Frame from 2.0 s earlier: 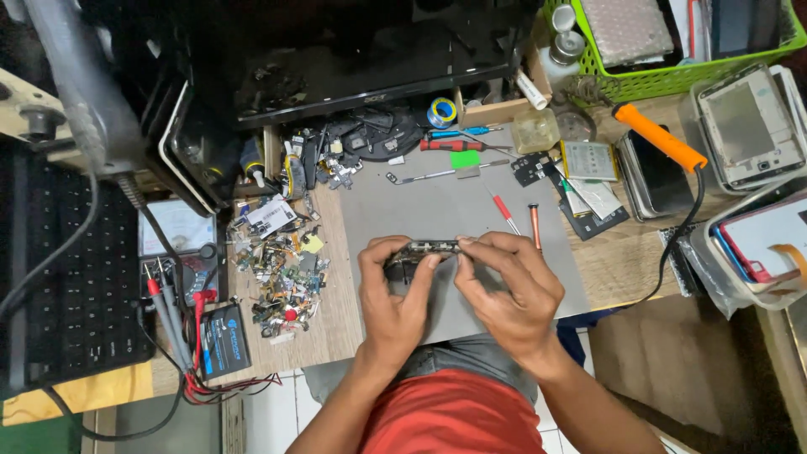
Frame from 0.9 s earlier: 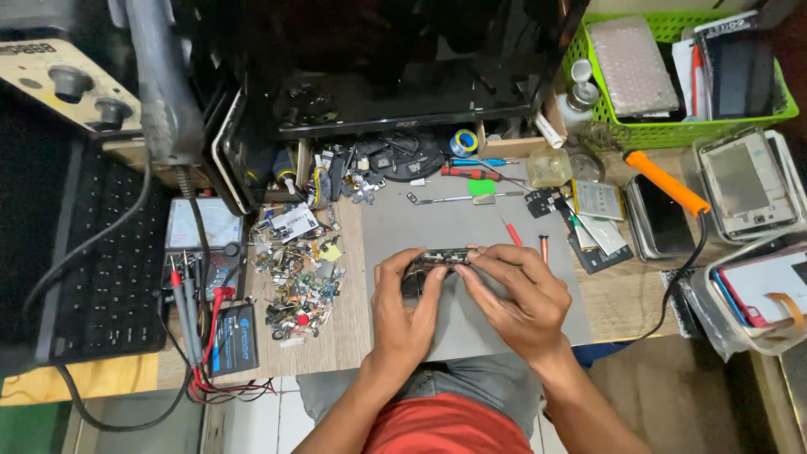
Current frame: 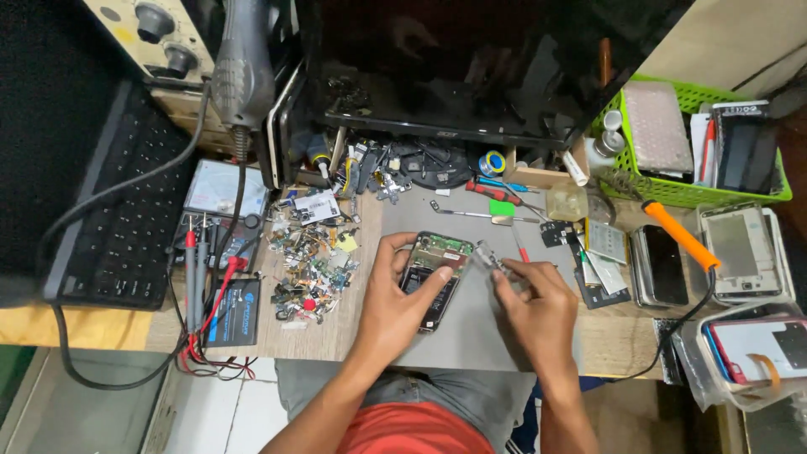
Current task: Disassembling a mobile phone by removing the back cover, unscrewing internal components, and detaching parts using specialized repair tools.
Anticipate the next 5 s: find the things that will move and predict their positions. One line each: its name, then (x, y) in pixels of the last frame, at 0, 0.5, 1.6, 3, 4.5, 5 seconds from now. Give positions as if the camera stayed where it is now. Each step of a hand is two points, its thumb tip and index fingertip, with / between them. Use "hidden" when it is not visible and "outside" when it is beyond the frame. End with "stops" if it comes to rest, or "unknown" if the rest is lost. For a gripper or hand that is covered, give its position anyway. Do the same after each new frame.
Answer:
opened smartphone with exposed circuit board: (431, 280) (437, 294) (442, 308) (446, 313) (438, 297) (440, 296)
red-handled metal pry tool: (523, 253) (523, 253) (523, 253) (523, 253) (529, 263) (577, 285)
left hand: (447, 272)/(423, 238) (446, 289)/(422, 243) (456, 297)/(427, 257) (464, 300)/(445, 259) (474, 304)/(447, 267) (480, 305)/(453, 266)
right hand: (496, 274)/(505, 263) (481, 279)/(486, 266) (469, 319)/(477, 286) (475, 314)/(490, 262) (532, 284)/(538, 262) (540, 285)/(551, 275)

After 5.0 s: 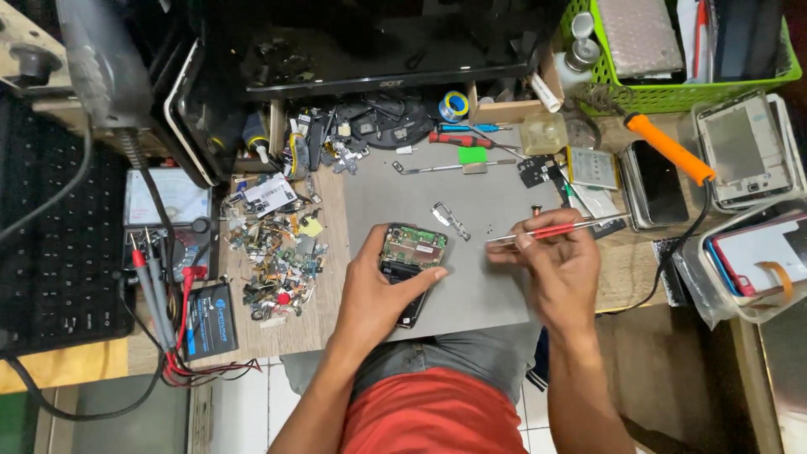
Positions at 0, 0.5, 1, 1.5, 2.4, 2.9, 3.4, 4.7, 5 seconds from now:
opened smartphone with exposed circuit board: (409, 271) (413, 270) (414, 269) (414, 270) (418, 276) (423, 289) stops
red-handled metal pry tool: (557, 230) (521, 246) (513, 266) (512, 285) (527, 289) (532, 273) (525, 274) (527, 256) (525, 261)
left hand: (451, 274)/(418, 235) (442, 273)/(412, 217) (444, 276)/(414, 223) (443, 281)/(403, 223) (444, 288)/(412, 247) (449, 301)/(421, 268) (448, 301)/(422, 264) (407, 256)/(398, 228) (422, 272)/(393, 231)
right hand: (517, 237)/(528, 224) (483, 243)/(496, 237) (471, 251)/(486, 250) (462, 264)/(477, 263) (476, 275)/(492, 271) (483, 272)/(498, 265) (470, 273)/(484, 266) (495, 254)/(505, 246) (491, 260)/(501, 251)

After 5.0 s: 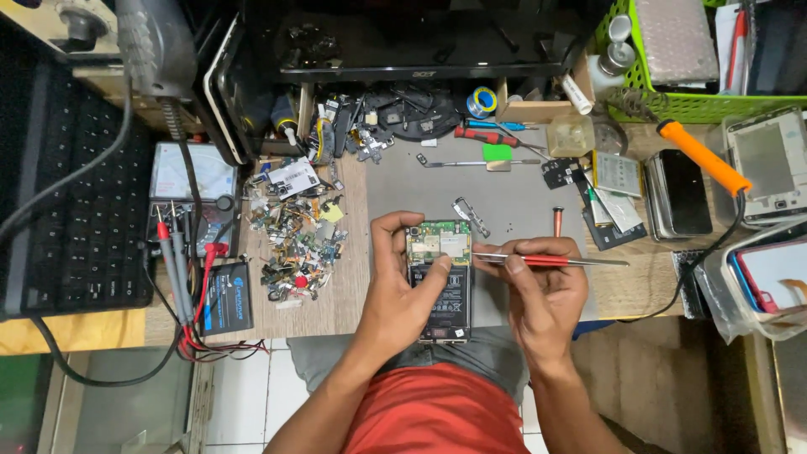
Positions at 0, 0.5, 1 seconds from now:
red-handled metal pry tool: (549, 260) (556, 281) (518, 275)
right hand: (514, 257)/(524, 249) (538, 256)/(525, 240) (464, 263)/(485, 246)

